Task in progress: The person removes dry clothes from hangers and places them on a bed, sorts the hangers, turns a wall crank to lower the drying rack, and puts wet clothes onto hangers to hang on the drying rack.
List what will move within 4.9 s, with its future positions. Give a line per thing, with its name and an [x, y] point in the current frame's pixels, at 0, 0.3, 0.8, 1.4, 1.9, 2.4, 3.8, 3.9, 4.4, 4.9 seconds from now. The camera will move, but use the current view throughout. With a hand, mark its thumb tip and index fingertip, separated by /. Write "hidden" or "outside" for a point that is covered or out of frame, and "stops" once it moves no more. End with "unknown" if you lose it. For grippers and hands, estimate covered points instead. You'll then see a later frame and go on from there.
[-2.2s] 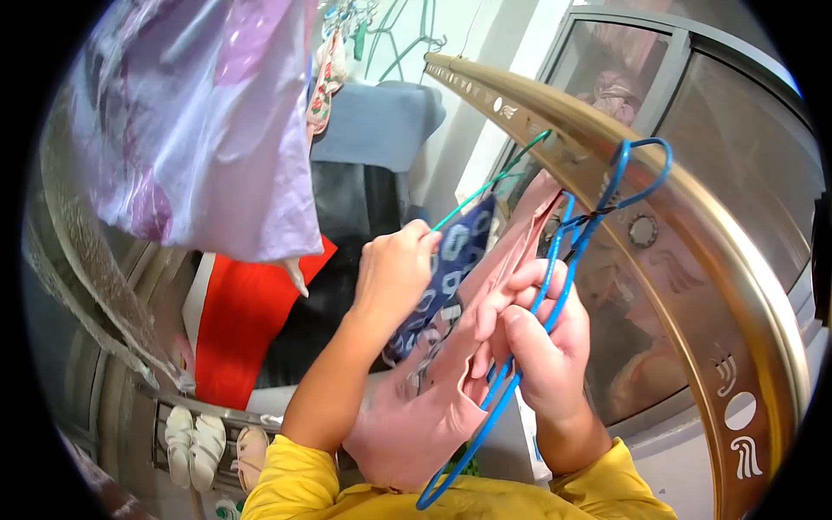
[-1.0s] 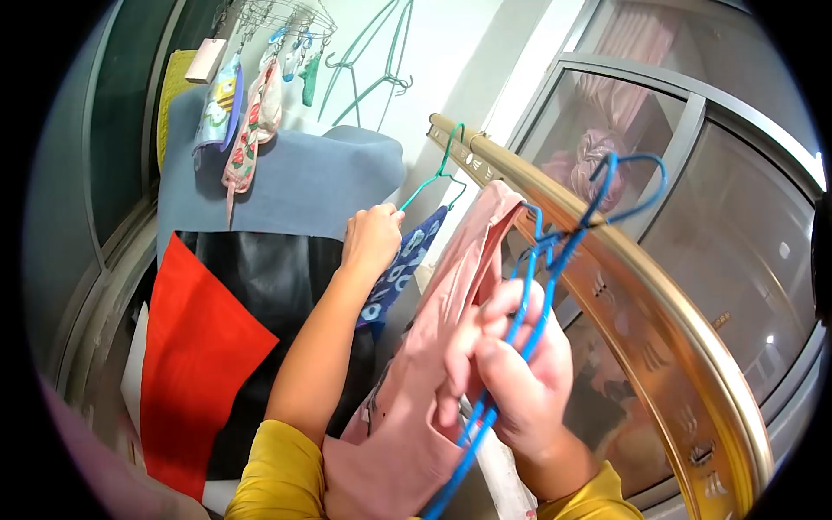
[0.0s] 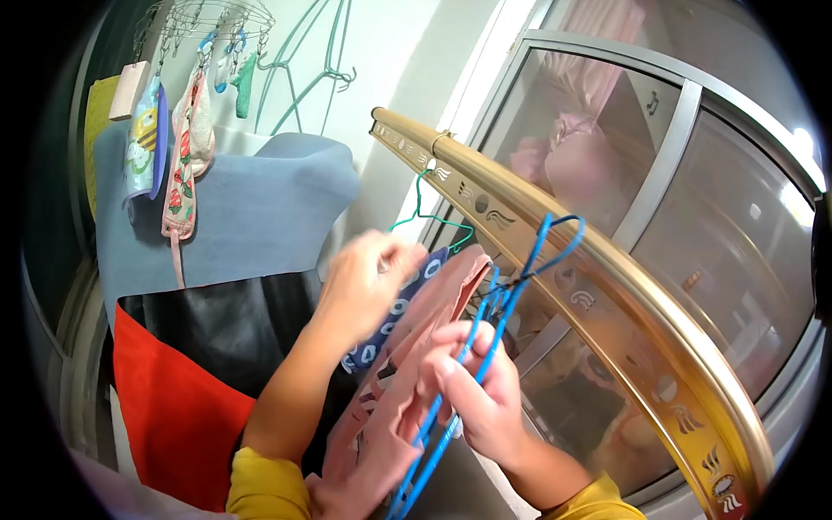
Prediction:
pink shirt on blue hanger: [403, 370] [360, 411] [360, 391] [370, 353] [372, 350] [383, 356] [349, 316] [349, 316] [349, 316] hidden
blue hanger with olive trousers: [474, 364] [435, 381] [436, 385] [459, 403] [449, 401] [446, 408] [395, 416] [395, 416] [395, 416] hidden
left hand: [409, 260]/[405, 257] [406, 395]/[432, 333] [349, 391]/[386, 337] [392, 322]/[427, 280] [386, 315]/[415, 276] [407, 312]/[436, 279] outside outside unknown
right hand: [440, 368]/[438, 339] [427, 346]/[418, 358] [431, 370]/[424, 381] [484, 423]/[476, 429] [489, 390]/[483, 400] [479, 388]/[476, 400] outside outside unknown

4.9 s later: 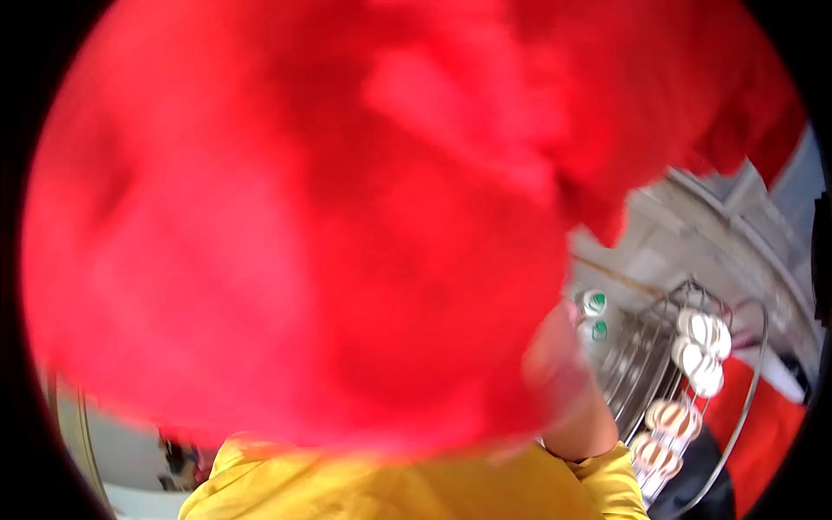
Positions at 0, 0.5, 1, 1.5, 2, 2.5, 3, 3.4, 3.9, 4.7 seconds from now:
left hand: [299, 264]/[367, 208] [224, 306]/[220, 301] [198, 242]/[197, 239] [209, 244]/[216, 248] [213, 249]/[210, 242] [212, 235]/[216, 230] [242, 231]/[242, 226] [207, 246]/[212, 248] [178, 261]/[176, 258] [174, 257]/[171, 258]
right hand: [481, 349]/[470, 294] [264, 228]/[263, 197] [243, 121]/[251, 107] [254, 104]/[261, 82] [221, 223]/[221, 222] [200, 239]/[199, 248] [233, 219]/[233, 220] [223, 228]/[222, 231] [171, 251]/[170, 245] [167, 255]/[168, 250]

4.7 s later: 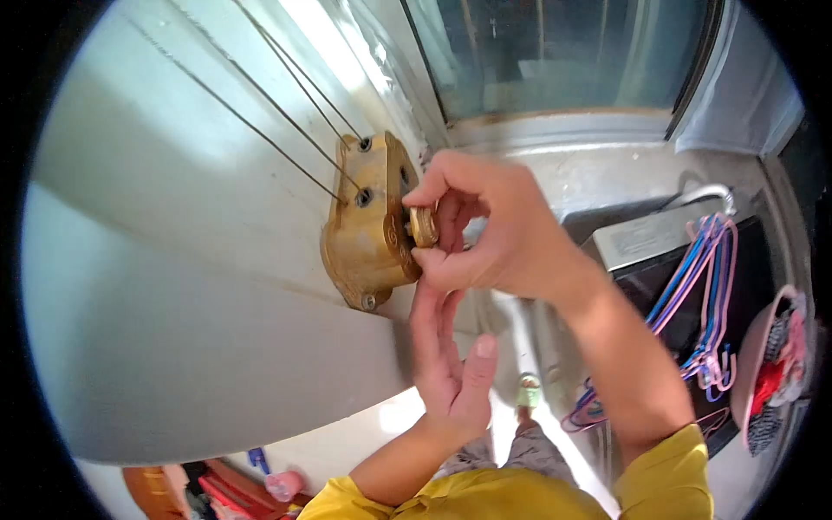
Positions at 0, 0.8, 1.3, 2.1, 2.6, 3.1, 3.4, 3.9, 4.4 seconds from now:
brass crank handle: [426, 234] [465, 206] [454, 214] [469, 256] [417, 111] [461, 242] [408, 129] [450, 170] [421, 182]
left hand: [487, 342]/[427, 269] [481, 273]/[455, 243] [483, 264]/[473, 238] [510, 244]/[524, 227] [497, 44]/[461, 50] [572, 318]/[517, 273] [594, 148]/[460, 81] [498, 169]/[480, 157] [594, 279]/[469, 165]
right hand: [426, 258]/[428, 214] [433, 183]/[424, 154] [444, 217]/[441, 179] [492, 269]/[497, 251] [433, 78]/[439, 69] [497, 304]/[502, 288] [407, 117]/[439, 89] [466, 189]/[468, 177] [415, 204]/[450, 173]

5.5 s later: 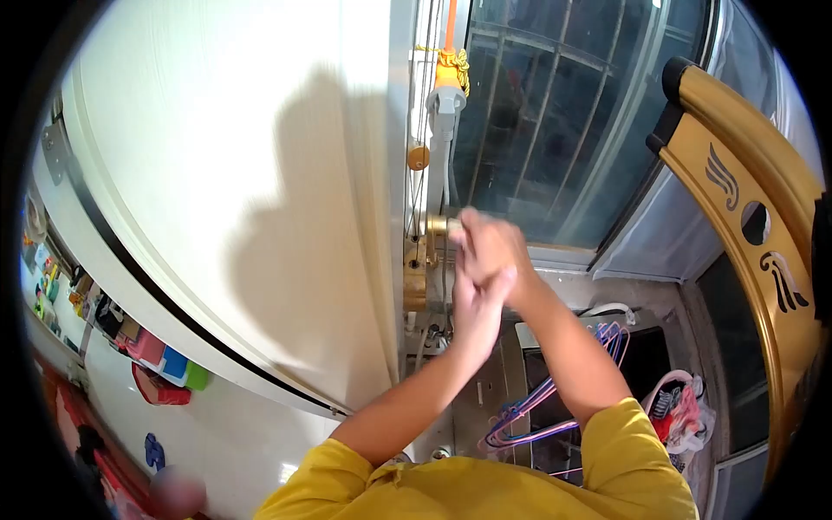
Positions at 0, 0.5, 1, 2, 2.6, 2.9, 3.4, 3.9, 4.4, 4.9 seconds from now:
brass crank handle: [434, 231] [434, 254] [432, 277] [432, 293] [432, 219] [430, 214] [432, 220] [440, 205] stops
bunch of pink and blue hangers: [546, 396] [546, 396] [546, 396] [546, 396] [546, 396] [546, 396] [546, 396] [546, 396] [546, 396] [586, 412]
left hand: [506, 273]/[485, 238] [470, 266]/[458, 260] [506, 327]/[472, 290] [483, 333]/[461, 311] [493, 242]/[486, 226] [479, 238]/[476, 228] [481, 243]/[476, 231] [552, 341]/[539, 295] [584, 481]/[577, 480] [557, 446]/[580, 435]
right hand: [462, 241]/[470, 234] [451, 262]/[452, 255] [460, 299]/[465, 294] [451, 320]/[455, 314] [457, 213]/[463, 210] [449, 202]/[454, 203] [451, 205]/[456, 203] [516, 284]/[519, 269] [590, 470]/[587, 464] [575, 502]/[573, 501]

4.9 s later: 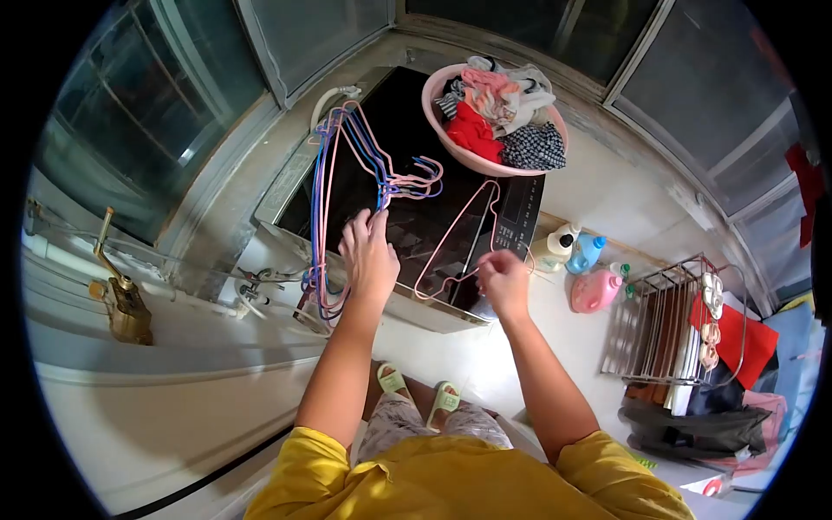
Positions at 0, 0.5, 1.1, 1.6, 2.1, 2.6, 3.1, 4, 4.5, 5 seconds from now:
bunch of pink and blue hangers: [358, 195] [355, 189] [354, 182] [353, 187] [340, 203] stops
pink hanger: [468, 244] [468, 244] [468, 244] [497, 241] [548, 243] [601, 226] [623, 184] [624, 97] [613, 82] [588, 101]
white shirt with blue trim: [524, 97] [524, 97] [524, 97] [524, 97] [524, 97] [524, 97] [524, 97] [518, 87] [493, 80] [525, 135]
left hand: [384, 247]/[385, 216] [367, 235]/[359, 223] [349, 222]/[342, 226] [431, 236]/[436, 219] [512, 278]/[509, 270] [563, 252]/[564, 245] [569, 175]/[572, 158] [556, 107]/[548, 85] [507, 61]/[502, 65] [605, 128]/[596, 117]
right hand: [478, 261]/[477, 263] [434, 252]/[438, 253] [384, 246]/[386, 252] [452, 243]/[448, 242] [530, 273]/[520, 282] [579, 244]/[570, 236] [604, 212]/[598, 201] [606, 109]/[596, 97] [600, 89]/[593, 79] [552, 104]/[543, 95]

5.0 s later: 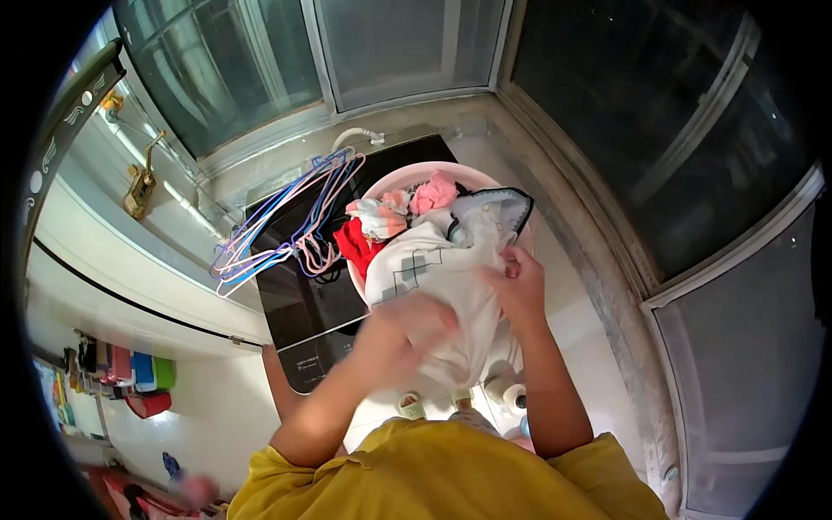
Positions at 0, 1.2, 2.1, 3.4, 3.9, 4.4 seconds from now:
pink hanger: [510, 292] [215, 314] outside outside outside outside
white shirt with blue trim: [439, 279] [256, 419] outside outside outside [256, 515]
left hand: [453, 343]/[451, 322] [263, 428]/[242, 372] outside outside outside outside
right hand: [484, 266]/[495, 248] [268, 380]/[243, 374] outside outside outside outside

